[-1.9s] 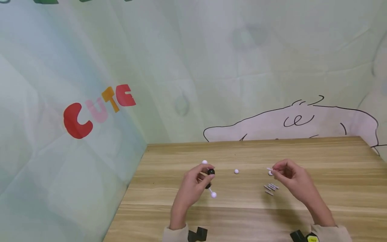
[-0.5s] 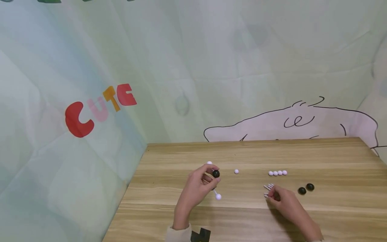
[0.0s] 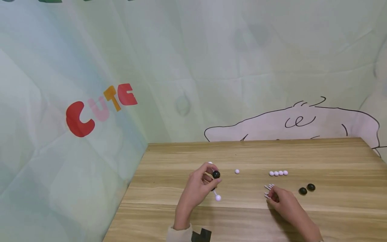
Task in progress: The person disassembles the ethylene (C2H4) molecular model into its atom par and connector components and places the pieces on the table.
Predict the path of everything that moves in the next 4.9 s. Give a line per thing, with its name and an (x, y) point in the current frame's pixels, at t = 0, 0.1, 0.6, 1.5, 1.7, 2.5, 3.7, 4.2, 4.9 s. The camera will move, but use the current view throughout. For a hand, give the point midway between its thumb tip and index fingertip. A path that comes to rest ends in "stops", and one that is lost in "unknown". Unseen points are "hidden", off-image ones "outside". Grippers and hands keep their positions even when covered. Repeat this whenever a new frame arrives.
ball-and-stick molecule model: (213, 188) (214, 188) (218, 188) (224, 193) (228, 197) (231, 201) (220, 197) (223, 201) (223, 202)
black atom ball: (216, 174) (217, 175) (219, 174) (220, 179) (227, 183) (234, 189) (219, 184) (222, 187) (223, 188)
white atom ball: (210, 163) (211, 163) (219, 166) (228, 171) (236, 176) (247, 189) (254, 174) (234, 173) (229, 173)
white connector stick: hidden hidden hidden (225, 175) (232, 180) (241, 189) (225, 180) (229, 184) (229, 185)
white connector stick: hidden hidden (218, 183) (222, 187) (228, 192) hidden (220, 192) (223, 195) (223, 196)
left hand: (212, 174) (213, 174) (214, 173) (217, 179) (222, 183) (234, 190) (217, 183) (220, 187) (220, 188)
right hand: (260, 197) (260, 197) (260, 198) (259, 190) (251, 181) (237, 187) (245, 172) (226, 173) (221, 172)

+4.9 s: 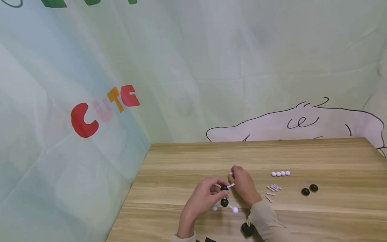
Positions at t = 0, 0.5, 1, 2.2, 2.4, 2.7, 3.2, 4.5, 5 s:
ball-and-stick molecule model: (224, 202) (223, 200) (222, 200) (226, 203) (225, 202) (206, 192) (210, 192) (220, 192) (232, 197)
black atom ball: (224, 188) (222, 187) (226, 186) (231, 190) (229, 189) (208, 179) (212, 179) (219, 179) (241, 189)
white atom ball: (215, 208) (213, 207) hidden hidden hidden hidden hidden hidden (220, 195)
white connector stick: (231, 186) (229, 184) (231, 187) (238, 191) (242, 190) (267, 179) (268, 197) (268, 202) hidden
white connector stick: (225, 196) hidden hidden hidden hidden hidden hidden (220, 186) (236, 195)
left hand: (221, 188) (219, 185) (222, 186) (228, 190) (223, 187) (205, 178) (208, 177) (216, 183) (227, 194)
right hand: (223, 173) (230, 163) (224, 185) (233, 190) (240, 187) (261, 179) (260, 198) (262, 202) (243, 186)

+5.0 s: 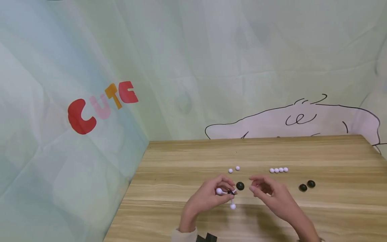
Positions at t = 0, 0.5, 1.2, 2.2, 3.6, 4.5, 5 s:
ball-and-stick molecule model: (231, 194) (233, 195) (230, 197) (215, 189) (222, 185) (234, 189) (234, 191)
black atom ball: (240, 186) (245, 190) (252, 187) (314, 192) (315, 192) (311, 193) (311, 193)
white atom ball: (219, 192) (223, 192) (221, 194) (204, 187) (211, 183) (227, 180) (226, 179)
white connector stick: (235, 191) (239, 194) (239, 196) (221, 186) (228, 182) (240, 190) (240, 189)
white connector stick: (224, 192) (228, 194) (227, 196) (209, 188) (217, 185) (230, 186) (230, 184)
left hand: (227, 190) (233, 195) (229, 197) (212, 188) (219, 186) (229, 189) (229, 187)
right hand: (242, 183) (236, 188) (246, 185) (305, 190) (306, 183) (234, 189) (235, 188)

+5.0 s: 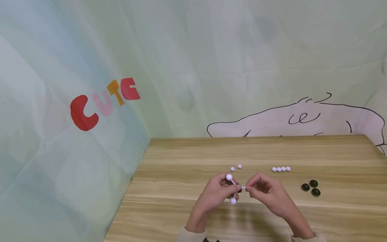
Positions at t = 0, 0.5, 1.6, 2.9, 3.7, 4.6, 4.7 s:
ball-and-stick molecule model: (238, 189) (237, 190) (231, 188) (212, 176) (217, 177) (232, 186) (233, 188)
white atom ball: (229, 177) (228, 179) (224, 177) (217, 168) (226, 171) (244, 186) (245, 187)
white connector stick: (244, 188) (243, 189) (250, 188) (268, 200) (268, 199) hidden hidden
white connector stick: (233, 182) (233, 184) (228, 183) (216, 173) (222, 175) (238, 187) (240, 188)
left hand: (232, 185) (231, 187) (223, 185) (209, 175) (213, 177) (228, 187) (229, 189)
right hand: (238, 186) (238, 188) (249, 187) (261, 200) (262, 199) (239, 184) (237, 185)

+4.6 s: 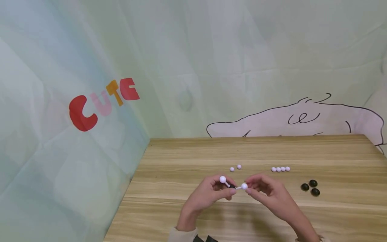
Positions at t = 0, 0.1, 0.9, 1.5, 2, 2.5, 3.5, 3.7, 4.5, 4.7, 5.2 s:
ball-and-stick molecule model: (232, 187) (233, 188) (233, 189) (225, 186) (218, 179) (226, 184) (227, 186) (227, 186) (225, 183) stops
white atom ball: (244, 186) (245, 188) (247, 189) (253, 186) (257, 174) (244, 174) (229, 173) stops
white connector stick: (238, 188) (239, 189) (241, 191) (234, 187) (227, 180) (234, 186) (236, 189) (235, 187) (234, 187) stops
left hand: (228, 188) (229, 189) (229, 189) (221, 184) (216, 181) (223, 186) (225, 188) (224, 188) (221, 184) stops
right hand: (239, 184) (237, 186) (238, 188) (245, 185) (247, 174) (235, 173) (221, 173) (220, 174) (221, 171) (226, 167) (228, 178)

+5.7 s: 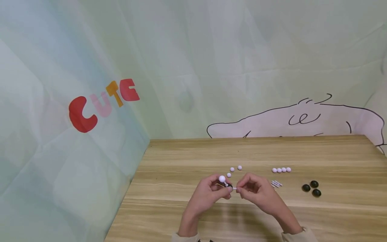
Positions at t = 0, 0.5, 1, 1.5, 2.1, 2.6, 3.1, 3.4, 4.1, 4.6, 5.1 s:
ball-and-stick molecule model: (227, 186) (229, 185) (231, 186) (218, 181) (203, 175) (205, 176) (207, 177) (209, 177) (212, 177) (224, 181) (233, 190)
white connector stick: (235, 188) (236, 189) (238, 190) (244, 188) (271, 184) (274, 192) (275, 194) (275, 194) (274, 194) hidden hidden
right hand: (229, 187) (232, 188) (234, 189) (242, 187) (266, 186) (268, 192) (268, 194) (268, 193) (267, 194) (255, 177) (231, 185)

